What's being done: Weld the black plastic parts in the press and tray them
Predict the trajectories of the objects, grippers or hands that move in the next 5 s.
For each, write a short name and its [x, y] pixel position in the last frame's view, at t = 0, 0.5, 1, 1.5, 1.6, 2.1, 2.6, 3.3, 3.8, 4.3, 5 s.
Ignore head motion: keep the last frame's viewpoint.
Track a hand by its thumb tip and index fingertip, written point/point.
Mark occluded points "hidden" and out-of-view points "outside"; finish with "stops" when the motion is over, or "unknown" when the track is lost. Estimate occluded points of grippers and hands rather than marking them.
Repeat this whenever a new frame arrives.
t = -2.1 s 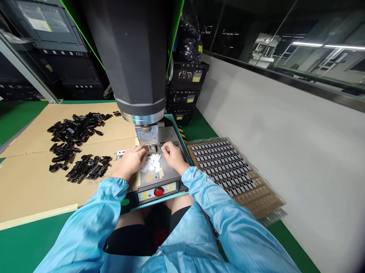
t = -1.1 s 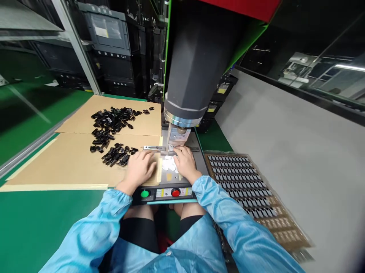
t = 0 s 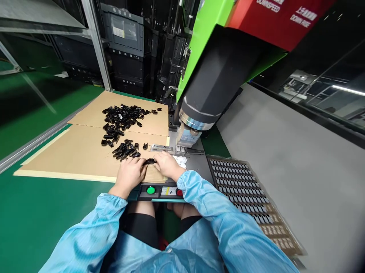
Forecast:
black plastic part: [142, 162] [150, 161] [167, 154] [179, 151] [179, 151] [180, 150] hidden hidden [179, 150] [179, 157] [183, 183]
black plastic part: [151, 161] [170, 159] [185, 152] [185, 151] [184, 151] [184, 151] hidden hidden [186, 152] [188, 158] [189, 184]
left hand: [147, 164]/[145, 162] [148, 165]/[149, 158] [165, 159]/[165, 154] [181, 154]/[179, 150] [181, 155]/[179, 149] [151, 188]/[157, 173] [152, 154]/[152, 147] [166, 155]/[163, 145] [183, 154]/[179, 147] [183, 161]/[179, 155] [186, 191]/[181, 181]
right hand: [154, 164]/[155, 162] [171, 162]/[169, 160] [186, 155]/[184, 149] [185, 158]/[182, 149] [184, 158]/[183, 149] [207, 192]/[205, 175] [200, 180]/[198, 168] [186, 160]/[189, 150] [182, 152]/[185, 145] [186, 162]/[185, 155] [184, 188]/[186, 180]

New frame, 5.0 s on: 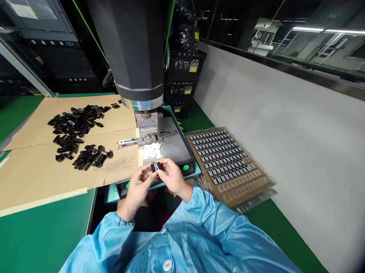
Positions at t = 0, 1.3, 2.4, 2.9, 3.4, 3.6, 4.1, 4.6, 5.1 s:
black plastic part: [153, 167] [155, 172] [62, 161] hidden hidden hidden hidden hidden hidden
black plastic part: [159, 165] [167, 171] [179, 141] [174, 134] stops
small white plastic insert: hidden hidden hidden hidden hidden hidden [163, 152] [173, 147] [165, 142]
left hand: [156, 173]/[152, 165] [155, 176]/[154, 169] [70, 167]/[70, 155] unknown
right hand: [157, 170]/[157, 162] [160, 171]/[159, 169] [177, 143]/[176, 138] [175, 137]/[174, 133] [169, 149]/[166, 147] [162, 158]/[157, 155] [169, 152]/[167, 152] [174, 146]/[173, 145] [156, 139]/[151, 137]

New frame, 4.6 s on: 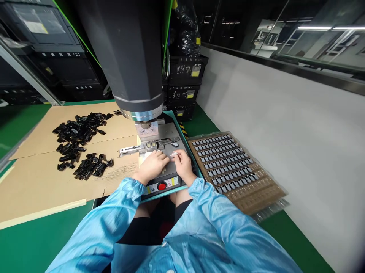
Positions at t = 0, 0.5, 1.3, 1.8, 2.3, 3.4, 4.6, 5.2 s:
black plastic part: hidden hidden [101, 166] [117, 166] [124, 168] [149, 145] hidden hidden
black plastic part: hidden hidden hidden [125, 160] [171, 158] [154, 145] hidden hidden
small white plastic insert: [174, 155] [166, 150] [154, 142] [154, 142] [154, 142] hidden hidden hidden
left hand: [165, 162]/[167, 162] [148, 149]/[151, 145] [104, 168]/[100, 164] [113, 168]/[117, 165] [129, 168]/[127, 164] [151, 147]/[150, 143] [143, 186]/[142, 170] [156, 175]/[153, 160]
right hand: [175, 154]/[173, 153] [156, 147]/[151, 145] [120, 164]/[118, 154] [129, 160]/[121, 158] [174, 160]/[170, 157] [158, 150]/[153, 142] [173, 171]/[168, 160] [160, 163]/[158, 151]

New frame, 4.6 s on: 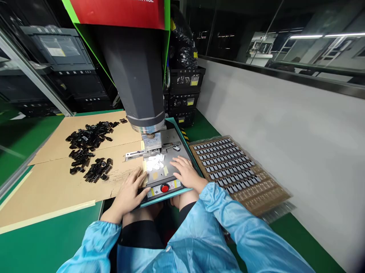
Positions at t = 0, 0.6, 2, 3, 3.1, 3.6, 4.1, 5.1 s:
black plastic part: hidden hidden [152, 174] [154, 182] [153, 182] [153, 184] [153, 186] [158, 186]
black plastic part: hidden hidden [158, 172] [160, 181] [160, 179] [162, 181] [162, 182] [168, 185]
left hand: [147, 188]/[146, 173] [159, 178]/[156, 164] [154, 179]/[151, 173] [157, 186]/[154, 181] [155, 185]/[153, 181] [150, 186]/[153, 178] [150, 186]/[154, 178] [158, 192]/[156, 184]
right hand: [175, 173]/[170, 163] [162, 166]/[161, 155] [159, 177]/[157, 168] [159, 185]/[160, 176] [161, 182]/[162, 173] [164, 181]/[161, 174] [163, 185]/[161, 176] [162, 185]/[163, 186]

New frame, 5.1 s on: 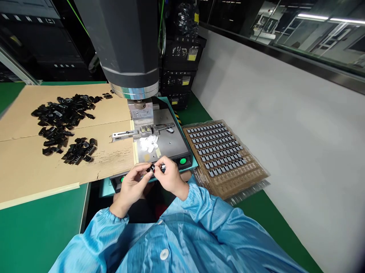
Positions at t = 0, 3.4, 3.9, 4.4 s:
right hand: [156, 167]/[157, 167] [246, 159]/[248, 155] [248, 158]/[246, 154] [228, 142]/[227, 139]

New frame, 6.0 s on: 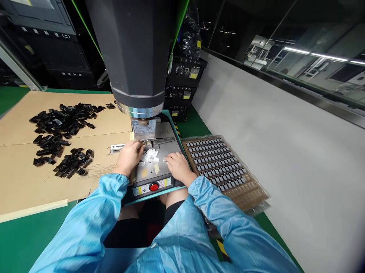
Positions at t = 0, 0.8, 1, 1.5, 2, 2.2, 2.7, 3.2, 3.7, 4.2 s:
black plastic part: hidden hidden hidden [72, 168] [79, 173] [105, 162] [128, 145] [144, 144] [144, 142] hidden
black plastic part: hidden hidden hidden [83, 165] [124, 160] [153, 146] [149, 141] [148, 143] [149, 142] hidden
small white plastic insert: [165, 159] [148, 145] [144, 141] [144, 141] [144, 141] [144, 141] hidden hidden hidden hidden
left hand: [144, 145]/[144, 146] [147, 150]/[147, 143] [135, 156]/[134, 146] [74, 170]/[71, 165] [81, 175]/[83, 165] [104, 166]/[105, 161] [130, 153]/[130, 148] [146, 148]/[143, 141] [118, 193]/[121, 172] [126, 187]/[125, 171]
right hand: [167, 163]/[164, 160] [151, 149]/[145, 141] [151, 148]/[144, 140] [80, 172]/[83, 164] [128, 163]/[124, 158] [152, 148]/[150, 144] [151, 147]/[148, 142] [153, 148]/[149, 141] [182, 176]/[176, 162] [167, 170]/[164, 160]

